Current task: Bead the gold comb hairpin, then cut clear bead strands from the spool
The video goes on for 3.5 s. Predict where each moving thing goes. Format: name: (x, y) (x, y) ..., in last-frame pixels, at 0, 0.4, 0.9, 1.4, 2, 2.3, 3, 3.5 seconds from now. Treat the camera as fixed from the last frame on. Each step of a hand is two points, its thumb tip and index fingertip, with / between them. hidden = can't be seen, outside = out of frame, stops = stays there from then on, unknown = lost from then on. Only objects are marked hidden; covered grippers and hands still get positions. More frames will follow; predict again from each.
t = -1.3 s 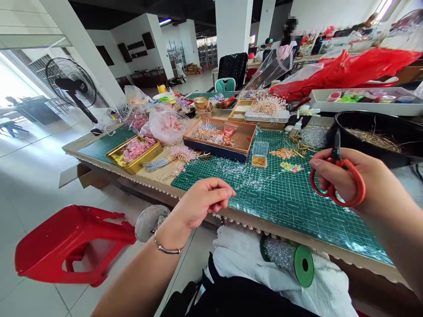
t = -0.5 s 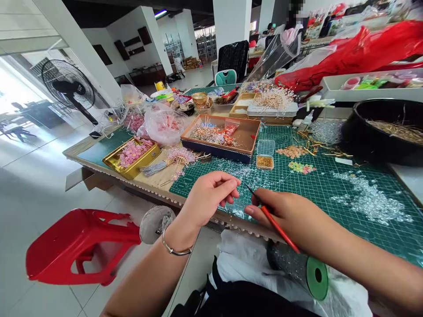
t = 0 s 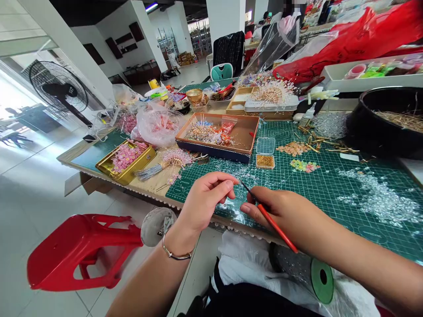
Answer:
red-handled scissors: (268, 216) (264, 209) (253, 192) (273, 195) outside outside (315, 183) (261, 204)
clear bead strand: (239, 183) (239, 179) (234, 174) (247, 189) (240, 241) (238, 223) (232, 184) (237, 173)
left hand: (233, 183)/(239, 184) (233, 181)/(239, 180) (230, 175)/(235, 174) (244, 189)/(248, 194) (235, 236)/(237, 236) (233, 227)/(236, 227) (227, 184)/(231, 186) (234, 171)/(237, 172)
right hand: (242, 206)/(254, 211) (239, 200)/(254, 205) (236, 186)/(251, 190) (250, 191)/(254, 192) outside (378, 164)/(385, 172) (276, 173)/(282, 178) (240, 194)/(253, 203)

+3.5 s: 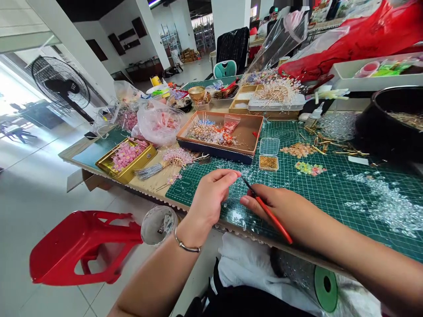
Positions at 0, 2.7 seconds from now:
green spool of clear beads: (305, 277) outside

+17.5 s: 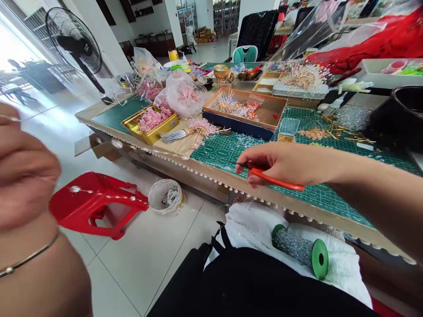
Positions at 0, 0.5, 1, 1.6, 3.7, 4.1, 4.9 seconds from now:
red-handled scissors: (271, 177) (349, 129) (334, 145) (323, 156) (337, 145) (293, 157) (293, 144)
clear bead strand: (172, 160) (218, 193) (267, 175) (252, 175) (272, 143) (277, 133) (273, 137)
right hand: (249, 182)/(241, 178) (302, 149)/(297, 146) unknown

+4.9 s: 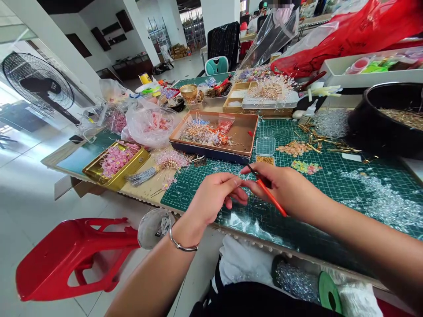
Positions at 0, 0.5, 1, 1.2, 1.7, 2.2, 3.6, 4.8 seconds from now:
red-handled scissors: (266, 190) (313, 196) (324, 192) (325, 180) (286, 230) (261, 213) (383, 218) (261, 231)
clear bead strand: (242, 181) (248, 205) (244, 210) (244, 208) (229, 202) (234, 184) (238, 247) (232, 191)
left hand: (242, 179)/(245, 187) (234, 206)/(242, 219) (229, 225)/(231, 229) (228, 221)/(229, 227) (228, 193)/(230, 194) (235, 183)/(237, 186) (216, 262)/(216, 265) (228, 190)/(235, 190)
right hand: (246, 185)/(247, 179) (277, 187)/(284, 191) (293, 185)/(298, 187) (296, 172)/(301, 179) (252, 214)/(264, 212) (238, 206)/(255, 206) (335, 198)/(340, 205) (237, 217)/(253, 222)

